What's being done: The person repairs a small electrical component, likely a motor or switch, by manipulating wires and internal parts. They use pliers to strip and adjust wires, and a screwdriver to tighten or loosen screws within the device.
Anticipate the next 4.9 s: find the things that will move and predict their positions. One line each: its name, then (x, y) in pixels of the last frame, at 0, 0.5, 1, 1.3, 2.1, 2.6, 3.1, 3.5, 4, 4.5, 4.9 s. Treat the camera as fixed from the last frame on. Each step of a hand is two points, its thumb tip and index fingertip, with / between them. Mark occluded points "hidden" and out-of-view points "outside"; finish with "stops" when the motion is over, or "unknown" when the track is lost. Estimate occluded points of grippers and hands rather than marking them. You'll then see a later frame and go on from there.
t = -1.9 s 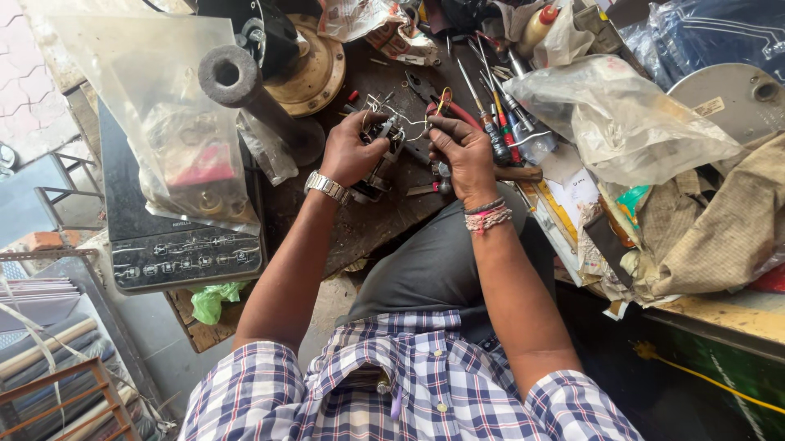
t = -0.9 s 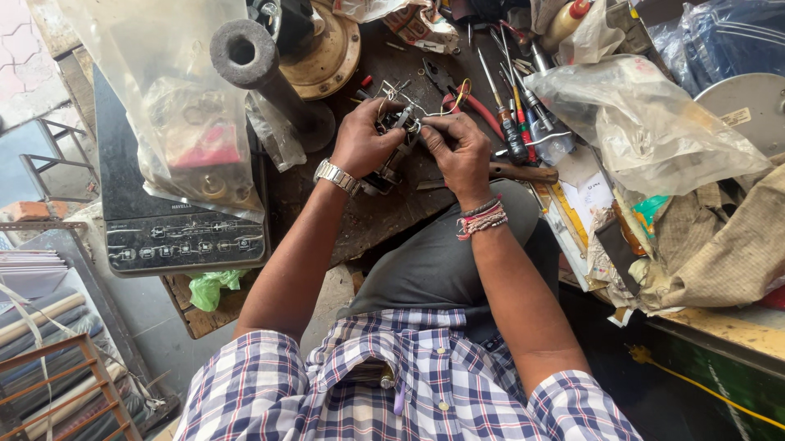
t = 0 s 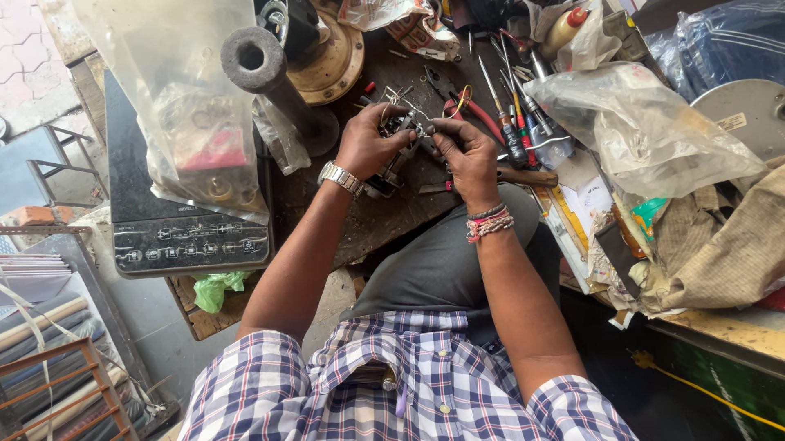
right hand: (435, 135)/(435, 120) (433, 138)/(435, 126) (425, 142)/(426, 132) (418, 142)/(419, 133) (415, 142)/(418, 131) (414, 144)/(417, 133) (414, 142)/(416, 133) (421, 146)/(422, 135) (426, 141)/(429, 131) (419, 143)/(420, 134) (416, 140)/(418, 130)

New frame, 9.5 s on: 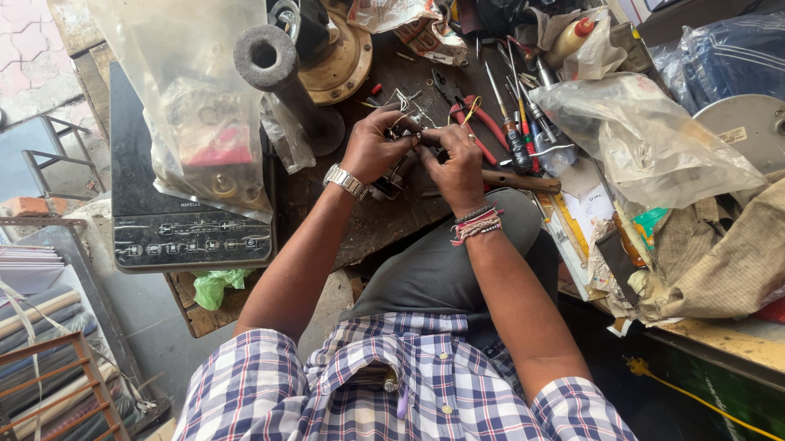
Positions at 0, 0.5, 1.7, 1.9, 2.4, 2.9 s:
right hand: (422, 148)/(425, 135) (437, 143)/(443, 133) (427, 147)/(428, 136) (427, 147)/(430, 135) (427, 143)/(426, 136) (423, 143)/(423, 136)

